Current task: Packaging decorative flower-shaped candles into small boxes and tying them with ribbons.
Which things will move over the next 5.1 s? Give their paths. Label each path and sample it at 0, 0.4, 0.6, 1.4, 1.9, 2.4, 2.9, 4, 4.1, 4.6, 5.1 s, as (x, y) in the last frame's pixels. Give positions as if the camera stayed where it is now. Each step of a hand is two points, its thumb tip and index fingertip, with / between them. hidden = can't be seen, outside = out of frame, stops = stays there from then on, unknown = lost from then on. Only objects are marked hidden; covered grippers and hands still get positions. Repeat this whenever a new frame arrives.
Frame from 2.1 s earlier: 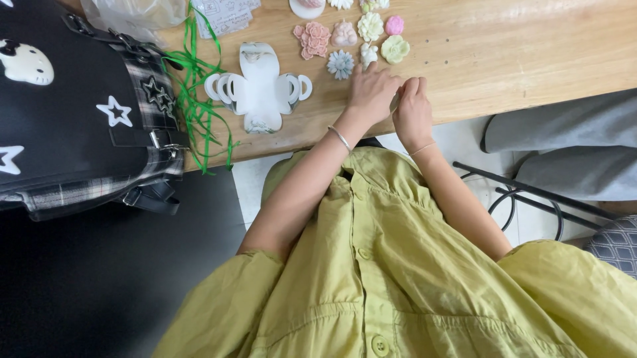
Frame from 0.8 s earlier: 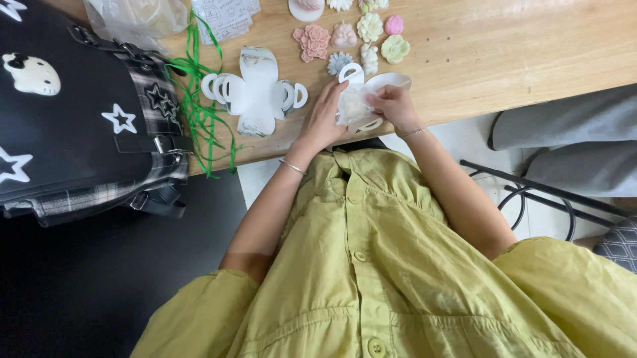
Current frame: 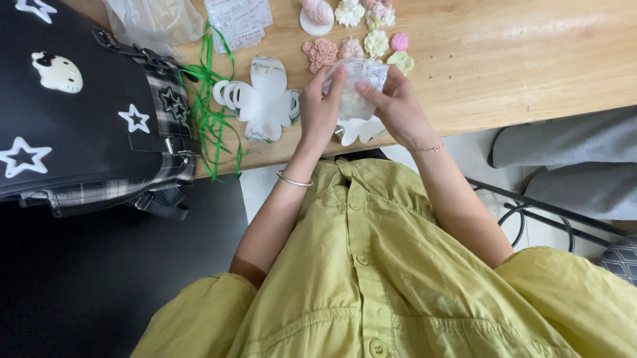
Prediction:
small printed clear plastic bag: (356, 87) (347, 88) (363, 76) (357, 109) (340, 92) (345, 80) (344, 76) (330, 152) (332, 149) stops
white flower-shaped candle: (352, 101) (342, 100) (359, 85) (347, 103) (324, 89) (340, 78) (348, 95) (349, 67) (346, 67) (340, 68) (350, 68)
left hand: (345, 70)/(345, 74) (324, 64)/(334, 64) (345, 75)/(338, 59) (355, 116)/(347, 87) (339, 97)/(317, 71) (329, 80)/(317, 49) (316, 73)/(316, 48) (351, 101)/(334, 50) (348, 97)/(332, 52) (338, 87)/(327, 57) (342, 89)/(330, 57)
right hand: (364, 83)/(363, 70) (364, 102)/(364, 82) (374, 98)/(373, 75) (371, 98)/(359, 84) (382, 87)/(385, 88) (375, 92)/(366, 78) (368, 92)/(360, 84) (374, 68)/(357, 45) (371, 71)/(355, 46) (370, 72)/(358, 61) (374, 76)/(369, 52)

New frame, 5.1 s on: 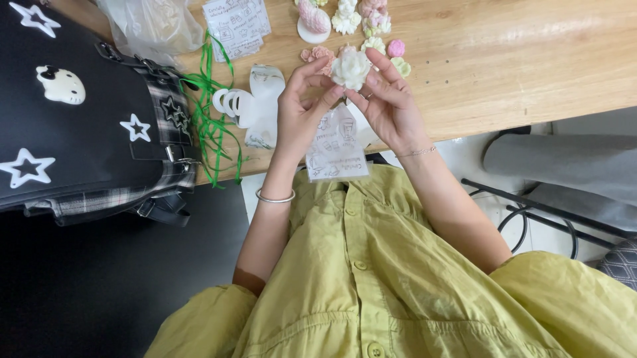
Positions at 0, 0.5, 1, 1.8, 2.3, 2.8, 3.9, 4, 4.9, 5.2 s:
small printed clear plastic bag: (335, 146) (336, 146) (337, 161) (329, 156) (331, 153) (332, 155) (323, 149) (334, 160) (344, 170) (333, 177)
white flower-shaped candle: (350, 70) (354, 73) (361, 82) (355, 81) (353, 82) (357, 85) (356, 91) (354, 102) (346, 67) (327, 89)
left hand: (342, 90)/(330, 59) (333, 86)/(325, 65) (359, 104)/(351, 68) (342, 94)/(337, 60) (341, 93)/(334, 68) (348, 103)/(342, 79) (336, 89)/(346, 102) (345, 103)/(346, 100) (331, 142)/(332, 134) (314, 146)/(318, 146)
right hand: (374, 77)/(369, 53) (361, 93)/(365, 46) (348, 101)/(368, 64) (350, 106)/(358, 62) (353, 102)/(369, 69) (359, 96)/(367, 68) (347, 108)/(361, 78) (350, 115)/(362, 86) (350, 77)/(355, 56) (330, 101)/(326, 76)

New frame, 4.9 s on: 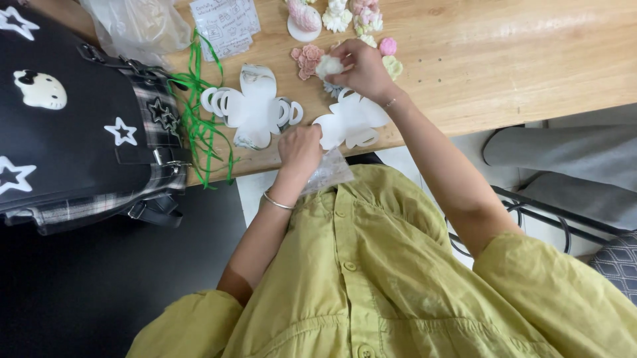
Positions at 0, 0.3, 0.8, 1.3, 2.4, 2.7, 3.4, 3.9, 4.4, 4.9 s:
green and white folding paper box: (350, 121) (350, 121) (350, 121) (247, 109) (241, 108) (246, 106) stops
small printed clear plastic bag: (329, 171) (318, 178) (312, 184) (276, 202) (249, 180) (245, 166) (253, 144) (265, 156) (232, 58) (229, 40)
white flower-shaped candle: (328, 68) (311, 90) (304, 92) stops
left hand: (316, 143)/(316, 135) (298, 148)/(303, 148) (306, 152)/(307, 149) (251, 156)/(248, 150) (203, 148)/(203, 147) (189, 141)/(193, 145) (207, 138)/(162, 129) (232, 129)/(233, 135) (222, 75)/(211, 55) (229, 65)/(219, 41)
right hand: (332, 78)/(337, 57) (315, 102)/(310, 77) (329, 81)/(330, 68) (285, 128)/(249, 103) (250, 132)/(244, 113) (240, 157)/(241, 145) (264, 144)/(265, 144) (278, 138)/(273, 138) (316, 54)/(316, 38) (363, 79)/(361, 68)

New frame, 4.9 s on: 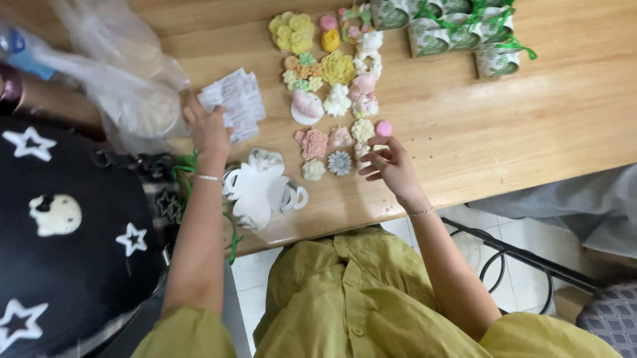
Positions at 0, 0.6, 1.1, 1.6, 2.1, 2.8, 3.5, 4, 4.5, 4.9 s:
small printed clear plastic bag: (233, 105) (219, 99) stops
green and white folding paper box: (496, 60) (496, 60) (510, 48) (370, 191) (356, 206) (356, 221) (344, 213) (342, 212) (346, 209) (344, 207)
green ribbon: (513, 46) (513, 46) (526, 31) (377, 177) (357, 202) (352, 202) (339, 190) (330, 189) (341, 190) (353, 180)
left hand: (234, 131)/(224, 109) (274, 202)/(277, 196) (293, 207)/(299, 202) (352, 194)/(349, 179) (339, 198)/(332, 197) (346, 215)/(333, 180) (338, 196)/(333, 192) (339, 199)/(331, 193) (337, 190)/(327, 191) (336, 200)/(326, 202)
right hand: (374, 153)/(370, 141) (534, 53)/(541, 38) (515, 55)/(515, 49) (375, 184)/(378, 173) (361, 193)/(359, 186) (355, 193)/(354, 188) (345, 197)/(351, 185) (341, 191)/(344, 185) (351, 194)/(354, 187) (392, 161)/(386, 165)

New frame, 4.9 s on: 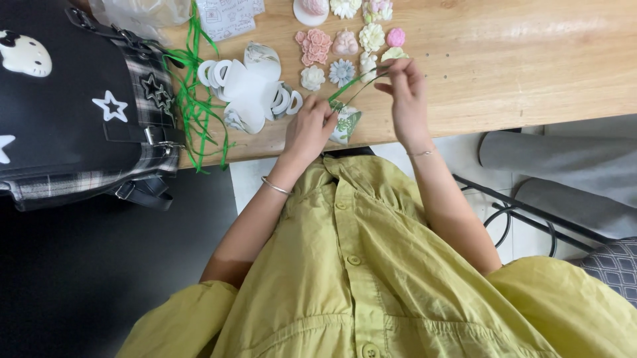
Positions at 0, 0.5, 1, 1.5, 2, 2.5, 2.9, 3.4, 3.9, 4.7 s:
green and white folding paper box: (343, 124) (330, 123) (312, 122) (312, 122) (333, 107) (344, 109) (337, 106) (335, 108) (343, 108) (373, 98)
green ribbon: (353, 85) (327, 82) (168, 83) (166, 92) hidden hidden hidden hidden hidden hidden
left hand: (336, 115)/(326, 116) (322, 111)/(331, 101) (177, 156)/(189, 159) (215, 157)/(183, 149) (339, 124)/(325, 98) (341, 111)/(334, 107) (350, 116)/(331, 94) (334, 123)/(327, 108) (338, 126)/(341, 98) (363, 111)/(363, 91)
right hand: (395, 68)/(389, 72) (338, 92)/(339, 94) (170, 7)/(156, 6) (214, 38)/(206, 29) (364, 99)/(349, 82) (352, 99)/(356, 103) (348, 103)/(348, 104) (335, 110)/(344, 97) (353, 98)/(357, 95) (390, 85)/(393, 88)

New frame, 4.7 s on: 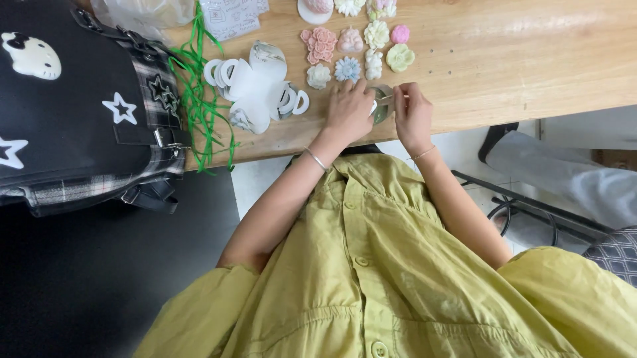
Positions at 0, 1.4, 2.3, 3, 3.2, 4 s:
green and white folding paper box: (379, 103) (349, 115) hidden (338, 140) stops
small printed clear plastic bag: hidden (382, 91) (345, 130) (336, 105) (332, 103) (334, 98)
small round cream candle: hidden (381, 91) (344, 140) (328, 110) (321, 105) (345, 104)
left hand: (369, 116)/(368, 96) (336, 138)/(330, 98) (351, 115)/(331, 86) (337, 122)/(329, 97) (332, 113)/(318, 96) (325, 105)/(314, 91)
right hand: (396, 90)/(399, 93) (386, 99)/(388, 74) (358, 125)/(357, 117) (371, 112)/(377, 103) (375, 95)/(381, 96) (354, 109)/(354, 94)

